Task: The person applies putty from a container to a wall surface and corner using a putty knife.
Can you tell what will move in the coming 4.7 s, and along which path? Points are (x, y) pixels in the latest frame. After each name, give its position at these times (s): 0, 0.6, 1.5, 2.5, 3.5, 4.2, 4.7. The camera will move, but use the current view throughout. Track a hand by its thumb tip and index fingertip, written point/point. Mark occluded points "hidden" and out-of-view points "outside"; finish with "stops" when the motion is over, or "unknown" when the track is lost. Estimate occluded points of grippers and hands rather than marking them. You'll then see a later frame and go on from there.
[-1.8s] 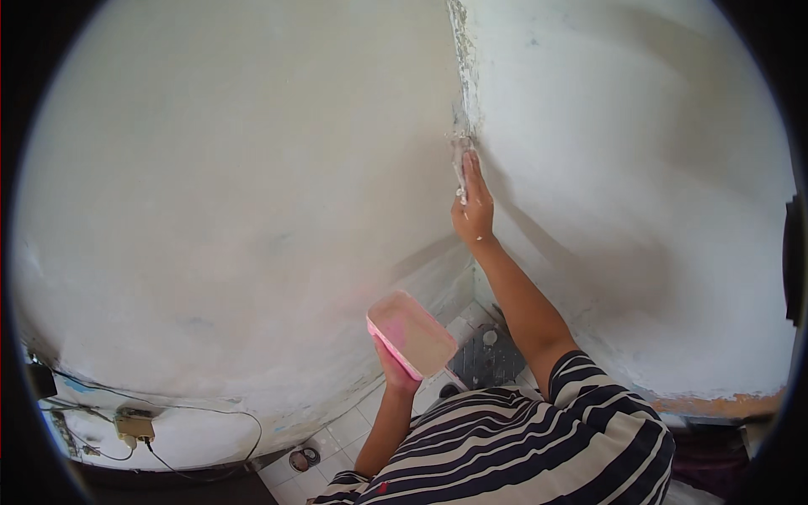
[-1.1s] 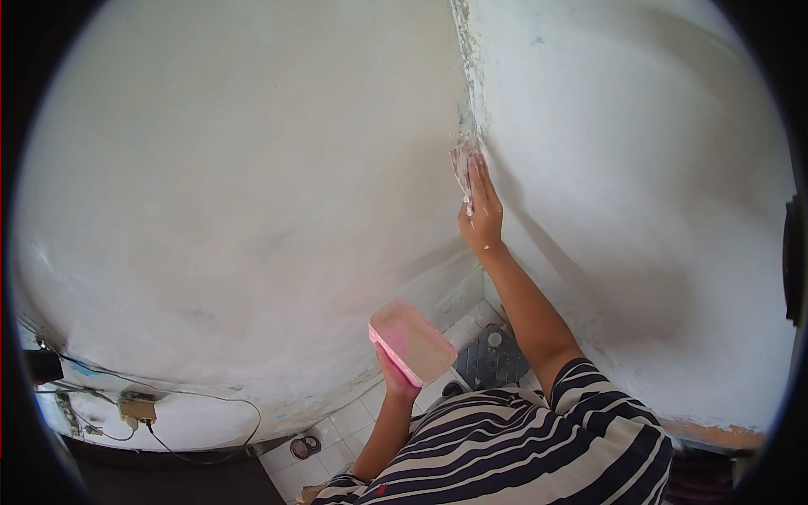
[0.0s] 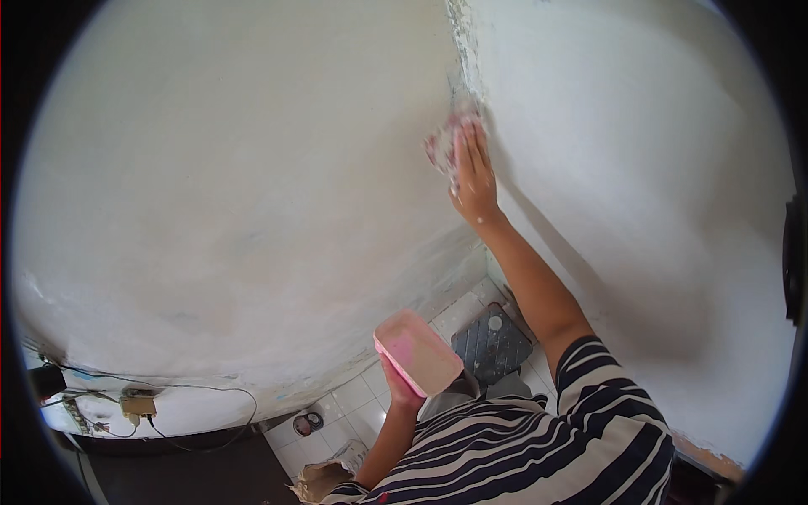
pink putty container: (418, 353) (417, 353) (415, 353) hidden (414, 321) (407, 304) (393, 329)
red putty knife: (447, 144) (437, 136) (457, 178) (475, 179) (450, 308) (421, 359) (450, 350)
right hand: (459, 169)/(458, 131) (458, 164)/(454, 125) (473, 201)/(470, 163) (480, 203)/(482, 170) (475, 323)/(470, 304) (450, 378)/(421, 354) (480, 341)/(462, 311)

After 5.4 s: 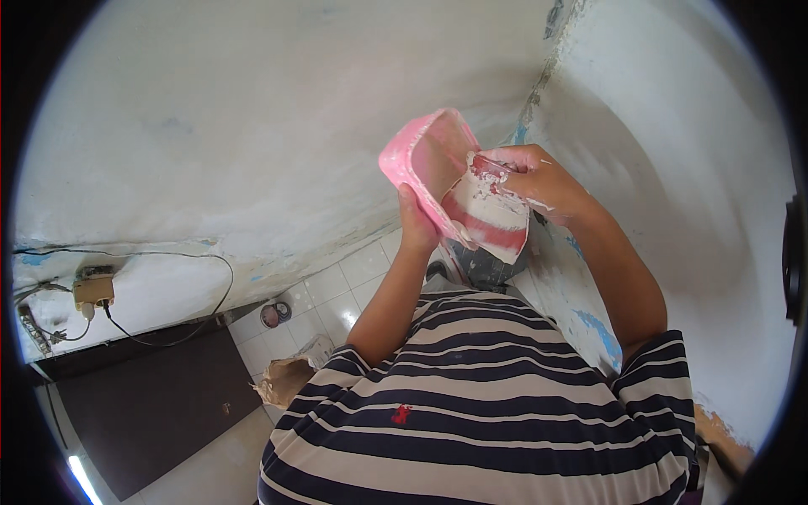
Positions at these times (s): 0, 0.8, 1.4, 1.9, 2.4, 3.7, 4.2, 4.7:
pink putty container: (432, 170) (423, 197) (406, 220) (403, 220) (402, 216) (430, 246) (436, 244) (440, 239)
red putty knife: (489, 208) (523, 125) (580, 18) (541, 8) (578, 12) (552, 31) (540, 52) (535, 61)
left hand: (393, 186)/(419, 156) (374, 192)/(406, 173) (361, 213)/(387, 191) (359, 214)/(385, 193) (358, 212)/(384, 189) (389, 244)/(411, 220) (395, 238)/(420, 217) (400, 232)/(425, 214)
right hand: (496, 183)/(472, 168) (543, 139)/(536, 110) (558, 51)/(588, 22) (522, 42)/(551, 9) (560, 49)/(577, 15) (552, 63)/(544, 39) (548, 83)/(536, 57) (544, 91)/(533, 64)

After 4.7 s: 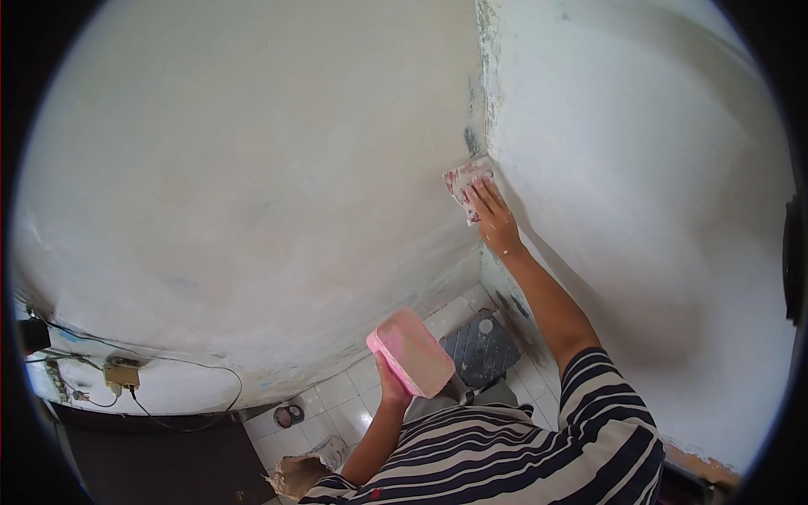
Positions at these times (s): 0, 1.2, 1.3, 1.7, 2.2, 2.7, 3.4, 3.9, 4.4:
pink putty container: (410, 353) (417, 346) (417, 345) (417, 346) (415, 329) (407, 288) (394, 285) (386, 301) (387, 291)
red putty knife: (468, 183) (458, 119) (452, 146) (460, 123) (494, 206) (445, 280) (432, 323) (456, 307) (445, 329)
left hand: (374, 352)/(398, 333) (379, 344)/(404, 323) (380, 342)/(404, 322) (380, 342)/(404, 324) (377, 327)/(403, 307) (375, 297)/(392, 275) (375, 296)/(367, 284) (348, 330)/(368, 286) (367, 324)/(372, 282)
right hand: (482, 208)/(466, 188) (480, 158)/(461, 123) (475, 177)/(455, 147) (484, 165)/(467, 130) (502, 236)/(502, 209) (462, 301)/(457, 278) (461, 340)/(444, 320) (481, 305)/(471, 281) (445, 313)/(428, 307)

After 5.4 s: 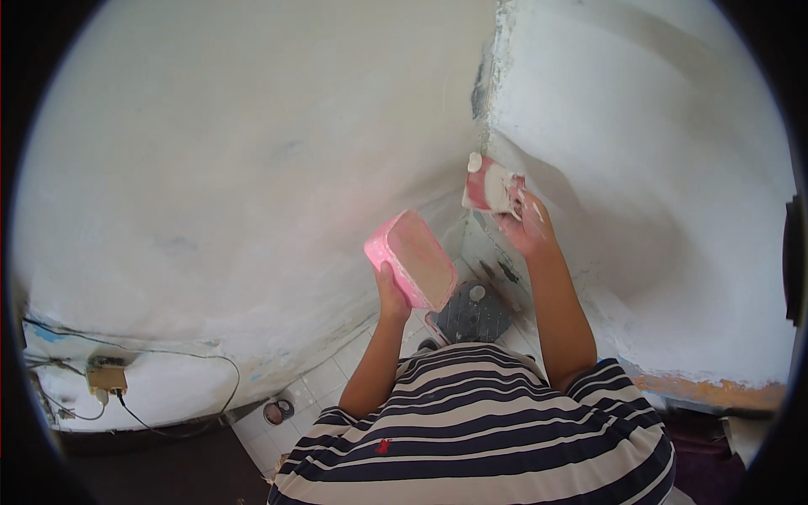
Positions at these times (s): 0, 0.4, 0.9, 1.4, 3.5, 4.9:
pink putty container: (412, 261) (407, 274) (404, 275) (399, 279) (406, 280) (392, 289)
red putty knife: (492, 187) (487, 115) (514, 107) (498, 39) (504, 97) (498, 143)
left hand: (385, 263)/(387, 249) (381, 274)/(383, 260) (378, 276)/(381, 263) (372, 282)/(376, 268) (379, 283)/(383, 270) (369, 287)/(375, 276)
right hand: (513, 188)/(504, 175) (480, 116)/(494, 114) (520, 99)/(523, 93) (496, 21)/(495, 31) (522, 96)/(524, 86) (510, 122)/(517, 119)

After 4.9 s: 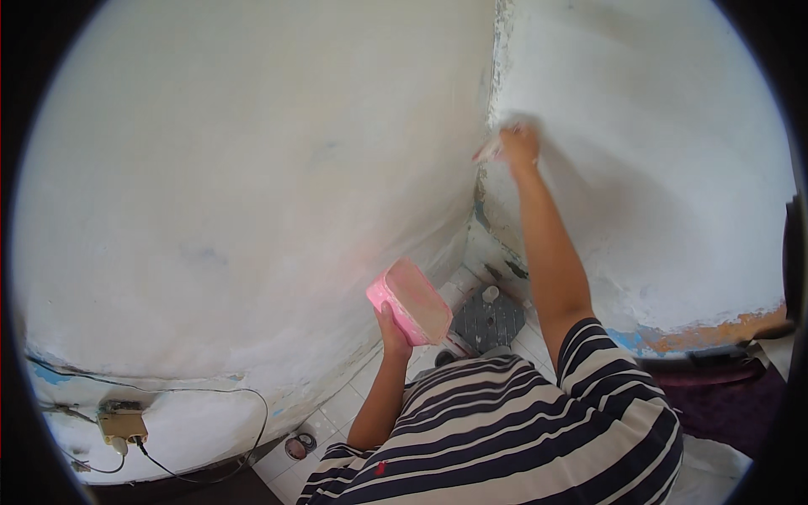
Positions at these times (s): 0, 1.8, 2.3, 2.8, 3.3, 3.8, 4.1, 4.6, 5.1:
pink putty container: (409, 302) (417, 298) (421, 297) (431, 288) (426, 284) (421, 253) (430, 246) (430, 253) (434, 243)
red putty knife: (492, 145) (495, 90) (473, 53) (470, 102) (493, 200) (485, 264) (470, 265) (487, 271) (470, 261)
left hand: (386, 303)/(390, 292) (388, 304)/(401, 288) (391, 304)/(402, 289) (399, 296)/(411, 280) (394, 289)/(407, 271) (397, 278)/(403, 245) (422, 276)/(408, 238) (418, 266)/(395, 256) (425, 265)/(400, 257)
right hand: (502, 124)/(508, 120) (501, 77)/(506, 77) (483, 45)/(483, 47) (476, 86)/(483, 87) (522, 194)/(518, 183) (508, 258)/(494, 237) (492, 263)/(474, 241) (519, 284)/(506, 265) (497, 285)/(483, 265)

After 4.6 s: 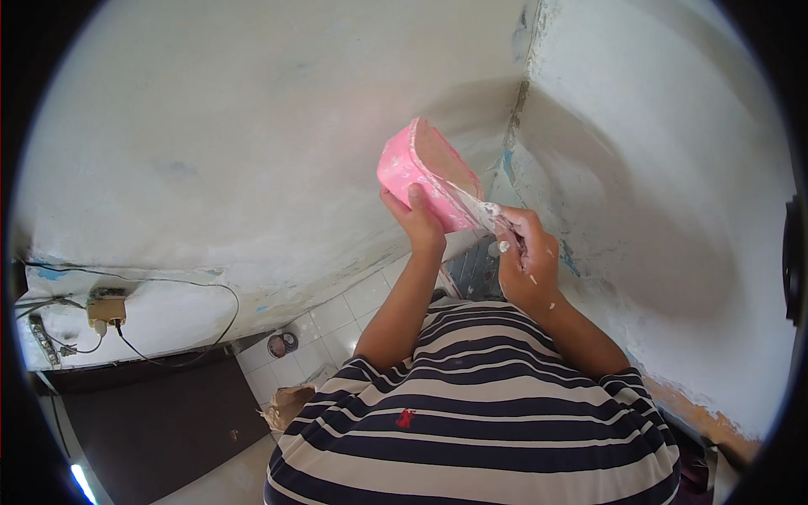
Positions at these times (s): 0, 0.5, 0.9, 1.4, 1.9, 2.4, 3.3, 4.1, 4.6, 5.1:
pink putty container: (428, 177) (434, 167) (421, 166) (418, 177) (434, 196) (440, 198) (416, 205) (399, 217) stops
red putty knife: (476, 210) (458, 194) (505, 186) (476, 212) (479, 212) (519, 155) (537, 3) (527, 70) outside outside
left hand: (409, 186)/(394, 172) (416, 187)/(397, 174) (395, 190)/(379, 171) (402, 216)/(388, 173) (417, 225)/(409, 170) (396, 198)/(424, 178) (372, 206)/(399, 188) (360, 218)/(384, 200) unknown
right hand: (509, 235)/(498, 209) (483, 229)/(471, 202) (533, 206)/(528, 178) (492, 190)/(471, 173) (491, 183)/(473, 168) (543, 160)/(529, 148) outside (532, 56)/(532, 52) outside outside

